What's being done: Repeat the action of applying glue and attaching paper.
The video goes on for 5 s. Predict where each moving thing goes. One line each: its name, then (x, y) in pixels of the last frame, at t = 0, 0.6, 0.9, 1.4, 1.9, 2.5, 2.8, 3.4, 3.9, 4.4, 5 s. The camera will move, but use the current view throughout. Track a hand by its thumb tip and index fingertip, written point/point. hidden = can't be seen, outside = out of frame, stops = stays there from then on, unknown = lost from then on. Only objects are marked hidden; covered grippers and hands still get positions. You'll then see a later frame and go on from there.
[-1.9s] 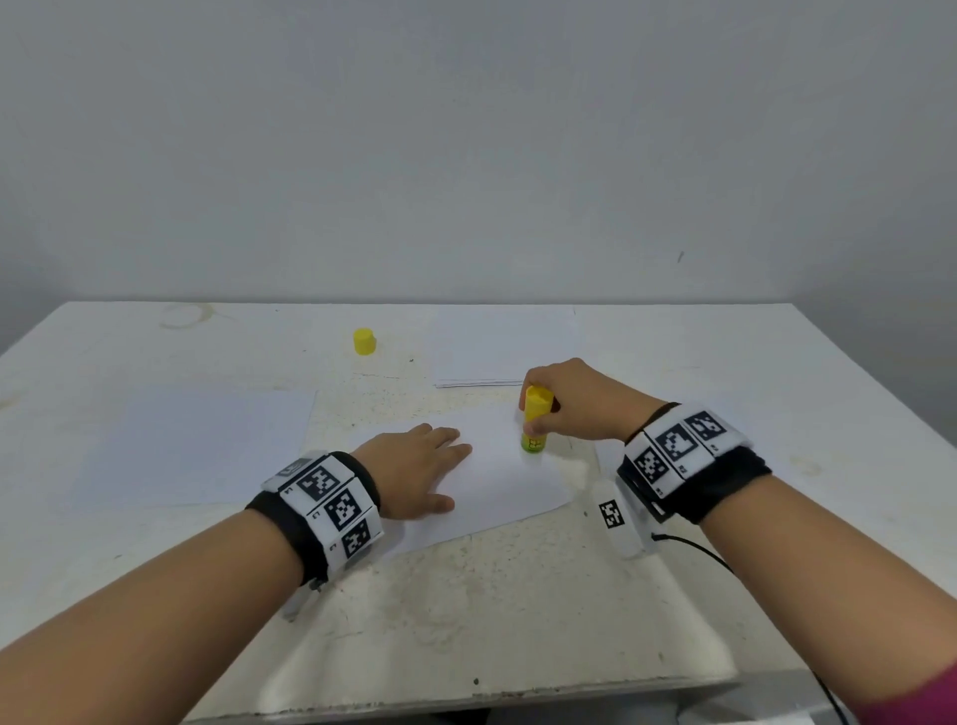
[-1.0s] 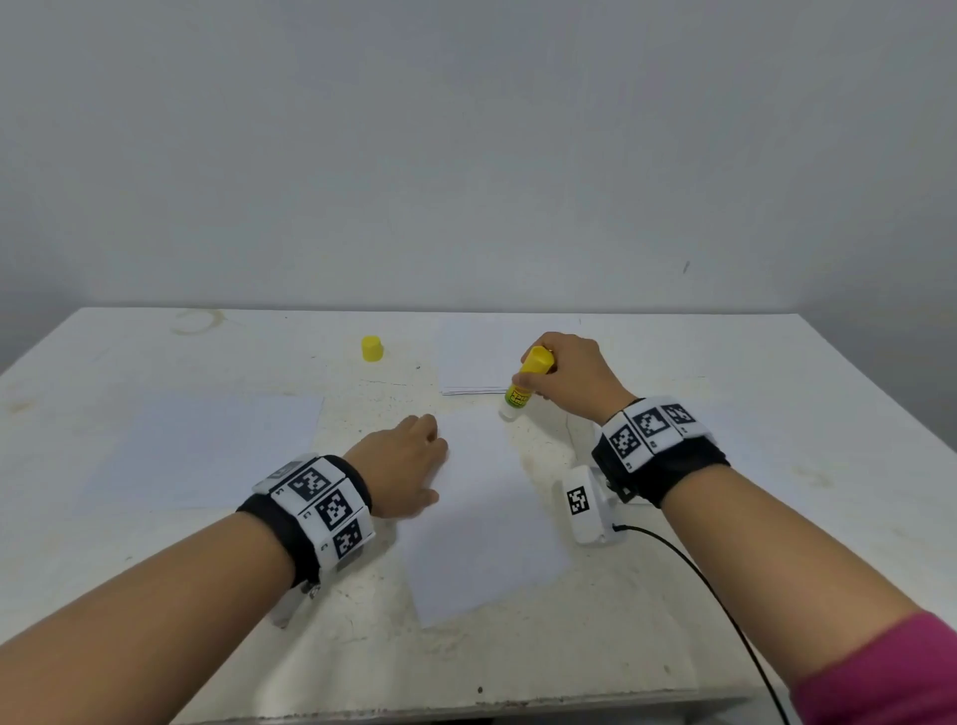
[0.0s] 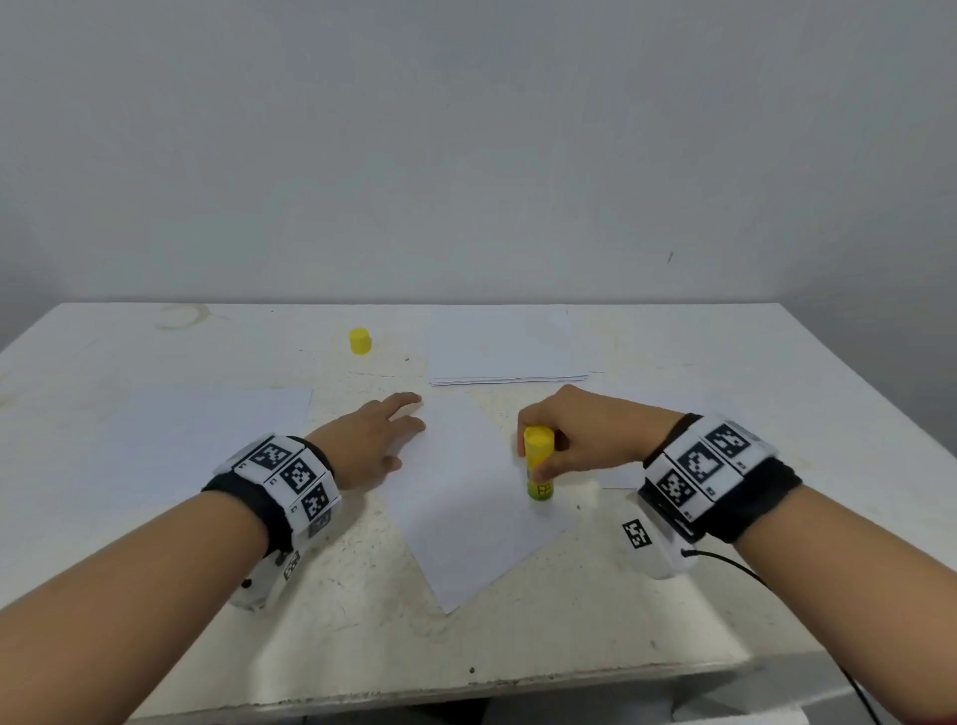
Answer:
yellow glue stick: (540, 463) (511, 336) (421, 338) (357, 349) stops
white paper sheet: (467, 496) (449, 463) (438, 446) (438, 446) (438, 446) (438, 446) (438, 446) (438, 446) (438, 446) hidden hidden
white paper sheet: (680, 419) (680, 419) (680, 419) (680, 419) (680, 419) (670, 427) (669, 428) (524, 412) (494, 430) (481, 444) (478, 442)
white paper sheet: hidden hidden hidden hidden hidden hidden hidden (638, 417) (668, 442) stops
left hand: (401, 457)/(426, 418) (379, 474)/(401, 431) (371, 473)/(377, 424) (372, 476)/(377, 419) (376, 474)/(377, 422) (374, 500)/(371, 420) (374, 505)/(373, 421) (392, 500)/(383, 416) (400, 466)/(386, 417) (399, 482)/(384, 412) (378, 499)/(385, 416)
right hand: (529, 475)/(522, 453) (526, 323)/(514, 338) (407, 348)/(410, 343) (356, 357)/(365, 334) (363, 367)/(376, 327) (587, 479)/(634, 415) (612, 436)/(630, 410) (459, 440)/(466, 423) (391, 441)/(444, 458) (416, 480)/(461, 437) (418, 506)/(470, 416)

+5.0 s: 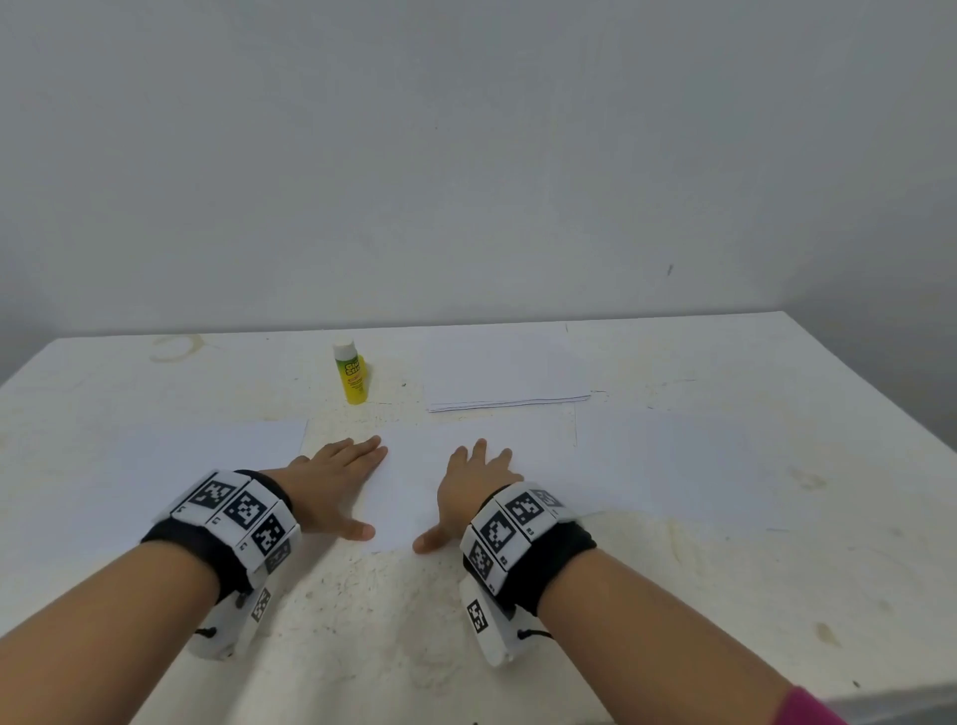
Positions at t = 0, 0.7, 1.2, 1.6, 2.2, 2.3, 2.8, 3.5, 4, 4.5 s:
left hand: (376, 535)/(382, 445) (375, 536)/(380, 448) (375, 535)/(379, 450) (375, 535)/(378, 450) (375, 536)/(378, 449) (375, 536)/(379, 450) (377, 536)/(371, 439) stops
right hand: (417, 541)/(469, 442) (401, 477)/(446, 447) (394, 486)/(443, 446) (398, 490)/(447, 446) (392, 485)/(443, 444) (392, 485)/(443, 444) (394, 483)/(425, 453) (377, 487)/(424, 463) (398, 524)/(427, 460) (405, 486)/(426, 459)

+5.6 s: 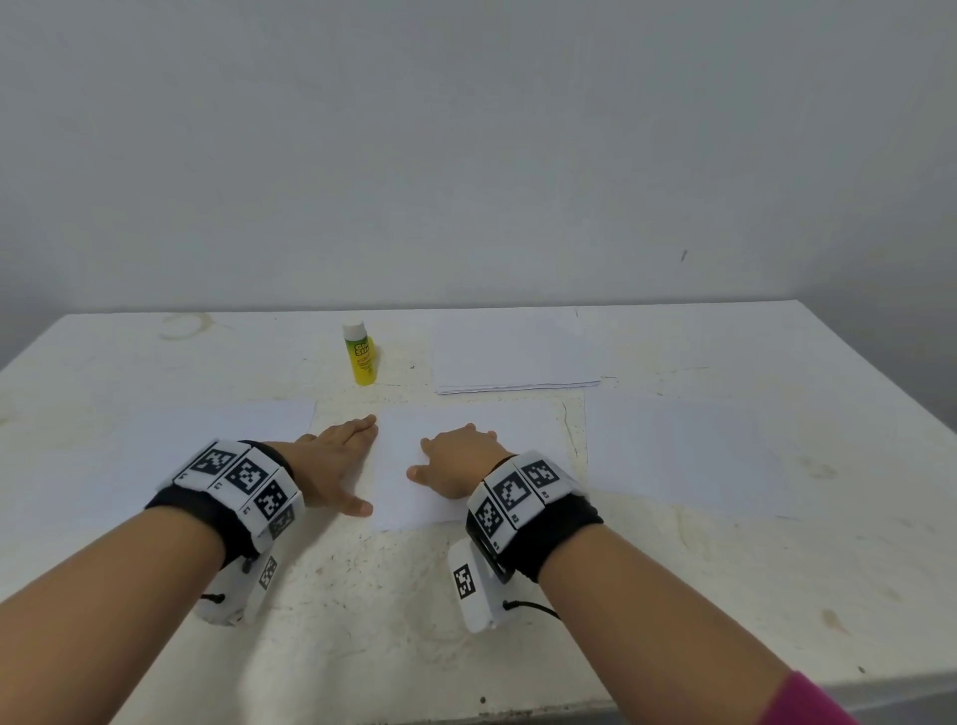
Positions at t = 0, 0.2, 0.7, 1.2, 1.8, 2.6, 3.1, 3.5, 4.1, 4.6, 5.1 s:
left hand: (375, 507)/(370, 421) (371, 491)/(371, 421) (395, 517)/(380, 405) (390, 520)/(384, 421) (389, 521)/(383, 422) (390, 524)/(383, 423) (389, 524)/(381, 426) (389, 524)/(383, 425) (390, 523)/(383, 424) (386, 543)/(373, 418) (379, 543)/(373, 418)
right hand: (410, 469)/(435, 452) (436, 478)/(438, 453) (439, 485)/(436, 440) (446, 499)/(438, 413) (439, 518)/(399, 452) (528, 487)/(529, 440) (545, 456)/(543, 409) (534, 501)/(532, 423) (537, 516)/(504, 402) (543, 516)/(532, 378) (526, 451)/(543, 347)

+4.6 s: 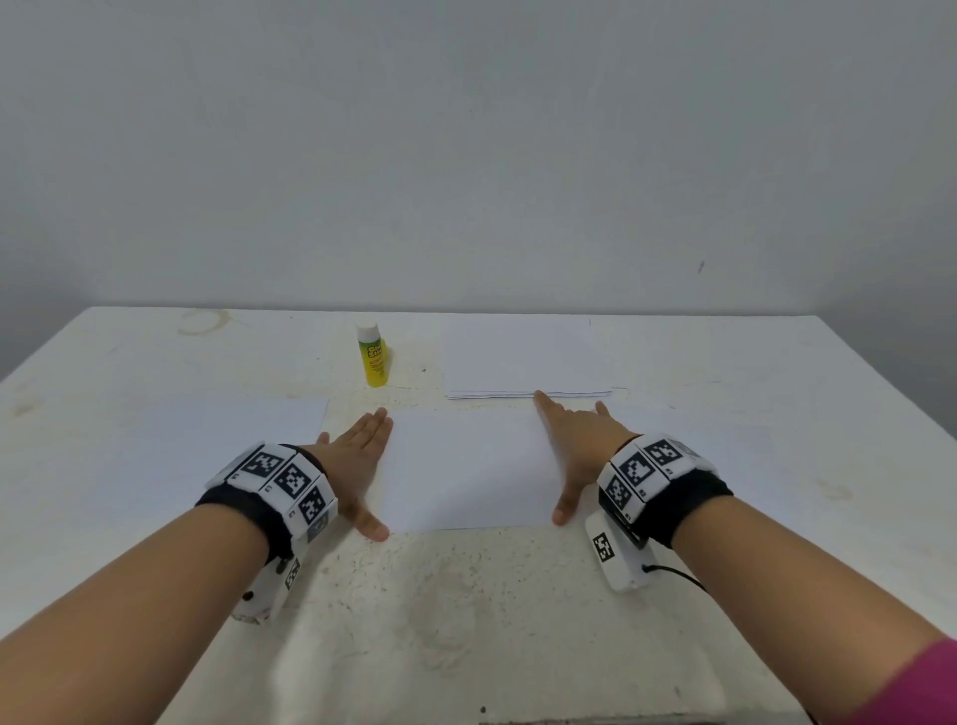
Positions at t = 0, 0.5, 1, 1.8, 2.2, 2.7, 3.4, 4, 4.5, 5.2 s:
white paper sheet: (480, 466) (480, 463) (481, 461) (517, 351) stops
white paper sheet: (208, 451) (208, 451) (208, 451) (208, 451) (208, 451) (208, 451) (208, 451) (204, 459) (260, 412) (440, 473)
left hand: (392, 545)/(384, 420) (385, 544)/(383, 420) (386, 543)/(383, 419) (401, 539)/(382, 422) (398, 541)/(383, 421) (400, 540)/(383, 421) (348, 493)/(314, 398) (269, 454)/(253, 466) (274, 411)/(278, 404) (446, 504)/(470, 449)
right hand: (549, 525)/(543, 386) (535, 459)/(555, 355) (556, 470)/(537, 451) (584, 349)/(560, 339) (573, 374)/(560, 361) (569, 450)/(619, 439) (580, 539)/(628, 432) (580, 536)/(629, 432) (580, 539)/(628, 432) (574, 429)/(630, 440)

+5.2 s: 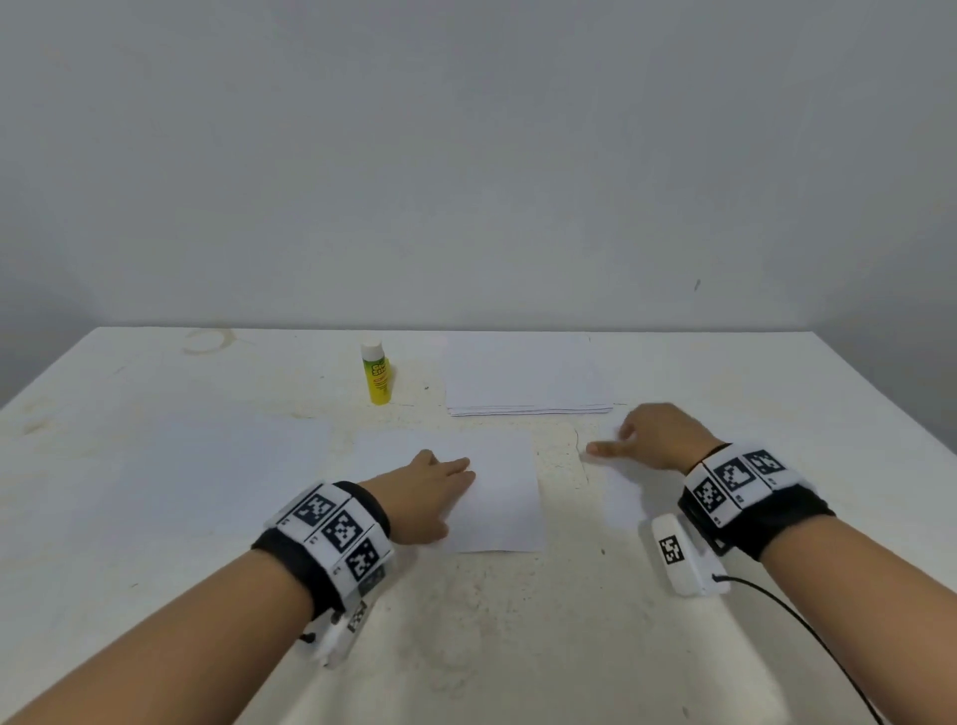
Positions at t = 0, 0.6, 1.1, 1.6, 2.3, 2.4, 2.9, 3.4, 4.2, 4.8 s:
yellow glue stick: (377, 374) (376, 374) (517, 391) (523, 415) (565, 411) (551, 410) (460, 412) (546, 476) (535, 417) (542, 476)
white paper sheet: (444, 490) (447, 496) (460, 491) (461, 511) (446, 531) (447, 530) (483, 536) (496, 532) (450, 523) (449, 526)
left hand: (450, 522)/(474, 466) (438, 534)/(462, 472) (471, 528)/(480, 462) (445, 502)/(483, 465) (453, 553)/(455, 480) (457, 552)/(467, 481) (468, 540)/(463, 472) (450, 535)/(467, 471) (462, 533)/(479, 471) (436, 509)/(479, 470)
right hand: (577, 445)/(632, 456) (366, 375)/(382, 365) (501, 398)/(502, 367) (515, 429)/(515, 404) (554, 415)/(565, 393) (546, 408)/(550, 390) (454, 419)/(451, 398) (540, 481)/(531, 463) (527, 423)/(528, 403) (534, 485)/(527, 465)

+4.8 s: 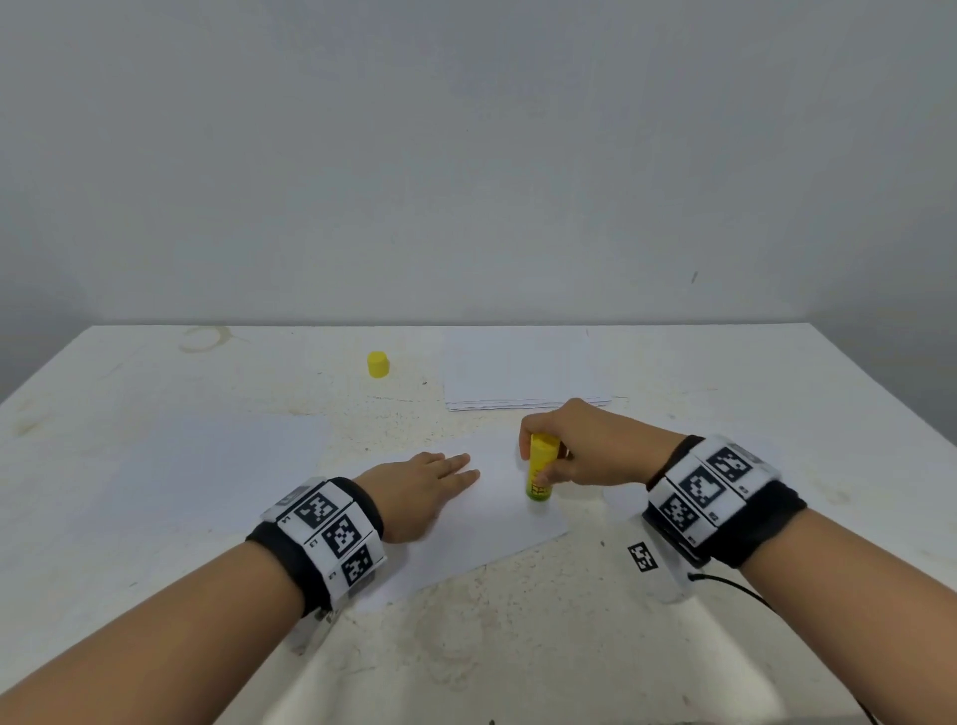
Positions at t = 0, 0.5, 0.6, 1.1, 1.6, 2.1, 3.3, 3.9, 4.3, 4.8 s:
yellow glue stick: (541, 468) (540, 406) (530, 404) (470, 407) (534, 463) (584, 443) (396, 370) stops
white paper sheet: (449, 520) (435, 540) (441, 541) (488, 534) (485, 528) (476, 525) (481, 493) stops
white paper sheet: (688, 478) (688, 478) (688, 478) (688, 478) (688, 478) (688, 478) (688, 478) (696, 462) (710, 466) (704, 474)
left hand: (436, 503)/(477, 463) (449, 548)/(457, 464) (458, 535)/(446, 467) (457, 535)/(439, 464) (434, 506)/(446, 441) (408, 497)/(431, 448) (416, 504)/(405, 439) (403, 523)/(408, 433) stops
right hand: (533, 477)/(525, 458) (534, 408)/(535, 387) (521, 406)/(524, 386) (462, 415)/(461, 393) (526, 476)/(517, 456) (580, 453)/(577, 432) (413, 385)/(429, 358) (606, 509)/(629, 433) (610, 501)/(628, 444) (616, 490)/(614, 461)

